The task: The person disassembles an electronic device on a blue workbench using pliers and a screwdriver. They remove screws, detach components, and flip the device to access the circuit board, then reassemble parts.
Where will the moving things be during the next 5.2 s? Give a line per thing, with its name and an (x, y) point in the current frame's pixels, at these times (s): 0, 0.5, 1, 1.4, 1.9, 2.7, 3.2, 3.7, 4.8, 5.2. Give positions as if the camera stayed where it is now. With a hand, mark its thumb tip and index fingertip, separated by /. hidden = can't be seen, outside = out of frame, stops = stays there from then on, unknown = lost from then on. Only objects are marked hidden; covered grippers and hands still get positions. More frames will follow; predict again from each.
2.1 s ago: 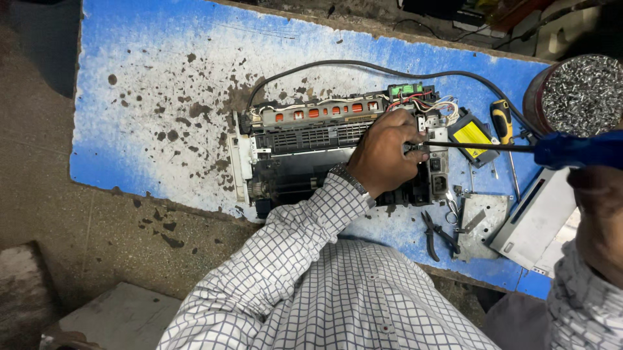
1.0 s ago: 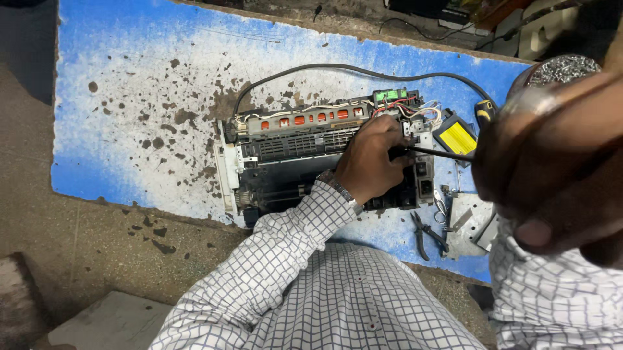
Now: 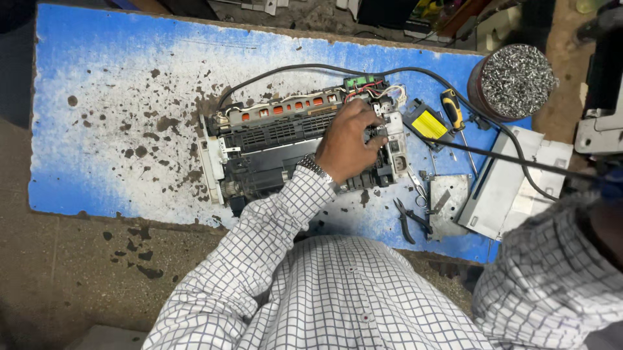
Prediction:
opened printer chassis with orange circuit board: (304, 146) (304, 154) (303, 154) (303, 154) (303, 154) (303, 154) (303, 154) (306, 155) (294, 165) (289, 164)
long blue-handled screwdriver: (555, 169) (492, 251) (438, 225) (410, 222) (383, 218) (397, 218) stops
left hand: (384, 143)/(381, 126) (350, 184)/(348, 145) (350, 188)/(349, 154) (377, 215)/(352, 163) (369, 214)/(354, 168) (250, 214)/(243, 209) (341, 127)/(330, 103) (353, 122)/(339, 78) (347, 129)/(329, 89) (346, 129)/(327, 88)
right hand: outside (486, 227)/(484, 232) (414, 217)/(420, 213) (366, 218)/(369, 208) (384, 212)/(392, 203) (433, 149)/(440, 141) (396, 101)/(398, 93) (396, 111)/(395, 94) (376, 113)/(385, 114) (374, 116)/(381, 119)

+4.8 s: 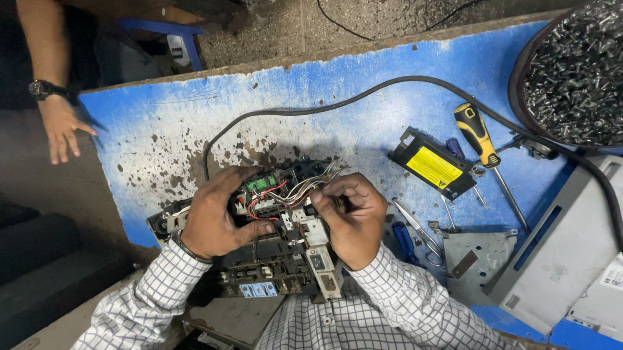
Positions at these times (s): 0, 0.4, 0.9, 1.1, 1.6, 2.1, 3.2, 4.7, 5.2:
opened printer chassis with orange circuit board: (258, 238) (253, 236) (255, 237) (254, 237) (265, 237) (279, 241) (278, 281) (248, 288) (250, 282)
left hand: (273, 230)/(254, 173) (272, 230)/(251, 173) (273, 231)/(252, 173) (271, 232)/(250, 173) (271, 239)/(264, 175) (258, 298)/(245, 234) (205, 275)/(205, 221) (183, 315)/(174, 310) (197, 312)/(175, 298)
right hand: (316, 195)/(327, 194) (314, 199)/(326, 199) (317, 196)/(328, 196) (312, 200)/(323, 201) (347, 208)/(354, 205) (378, 227)/(358, 218) outside/(353, 345) (421, 348)/(430, 308) (411, 335)/(420, 298)

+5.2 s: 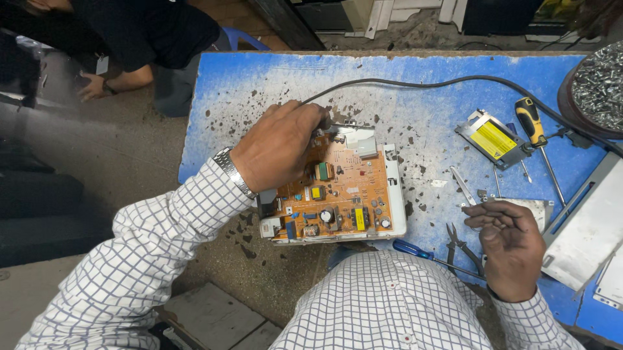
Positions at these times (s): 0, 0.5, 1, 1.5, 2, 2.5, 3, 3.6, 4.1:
left hand: (310, 157)/(316, 122) (309, 149)/(312, 127) (304, 148)/(311, 126) (306, 146)/(311, 128) (310, 147)/(316, 118) (314, 133)/(324, 117) (317, 128)/(329, 113) (332, 122)/(341, 98) (295, 149)/(298, 132)
right hand: (484, 224)/(489, 206) (477, 229)/(480, 207) (474, 229)/(478, 206) (474, 228)/(476, 207) (467, 228)/(467, 207) (468, 230)/(468, 211) (470, 231)/(470, 213) (426, 206)/(439, 185) (425, 189)/(438, 168)

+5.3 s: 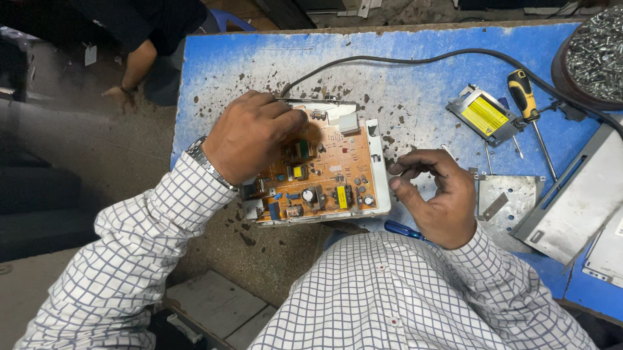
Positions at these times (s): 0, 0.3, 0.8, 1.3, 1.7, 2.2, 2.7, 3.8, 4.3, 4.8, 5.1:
opened printer chassis with orange circuit board: (313, 163) (316, 164) (317, 162) (317, 162) (319, 165) (317, 164) (302, 170) (309, 165) stops
left hand: (288, 129)/(297, 117) (284, 123)/(290, 111) (284, 122)/(297, 106) (293, 124)/(302, 101) (294, 127)/(307, 90) (278, 150)/(268, 133) (273, 192)/(265, 182) (286, 191)/(276, 182) stops
right hand: (393, 182)/(405, 159) (392, 183)/(401, 162) (389, 184)/(399, 164) (388, 186)/(399, 163) (391, 181)/(403, 159) (360, 123)/(361, 107) (365, 128)/(365, 110) (375, 118)/(376, 105) (373, 120)/(374, 110) (366, 129)/(364, 118) (365, 127)/(365, 119)

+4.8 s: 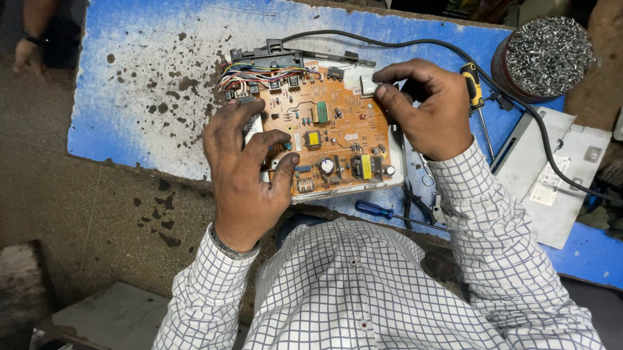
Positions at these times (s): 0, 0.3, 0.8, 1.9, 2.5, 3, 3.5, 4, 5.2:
opened printer chassis with orange circuit board: (317, 126) (317, 126) (317, 127) (326, 192) (316, 194) (320, 110) (300, 102) (318, 103) (308, 109)
black power cord: (409, 43) (409, 43) (409, 43) (409, 43) (409, 43) (409, 43) (427, 31) (430, 33) (305, 39)
left hand: (294, 156)/(284, 143) (293, 157)/(283, 143) (292, 161)/(284, 147) (275, 234)/(224, 195) (256, 275)/(223, 239) (247, 174)/(228, 138) (225, 155)/(239, 141) (246, 154)/(253, 139) (253, 150)/(263, 150)
right hand: (381, 91)/(381, 79) (379, 90)/(380, 81) (377, 90)/(378, 82) (415, 205)/(399, 195) (358, 287)/(361, 283) (321, 212)/(327, 209) (281, 224)/(278, 210) (279, 212)/(294, 194) (271, 211)/(282, 194)

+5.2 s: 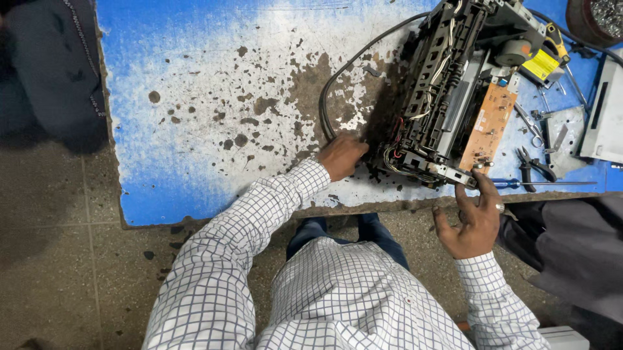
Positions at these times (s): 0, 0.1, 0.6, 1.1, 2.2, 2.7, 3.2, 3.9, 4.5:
left hand: (347, 157)/(358, 154) (348, 158)/(357, 156) (352, 164)/(358, 149) (351, 189)/(349, 175) (369, 189)/(362, 158) (370, 189)/(364, 157) (373, 189)/(363, 156) stops

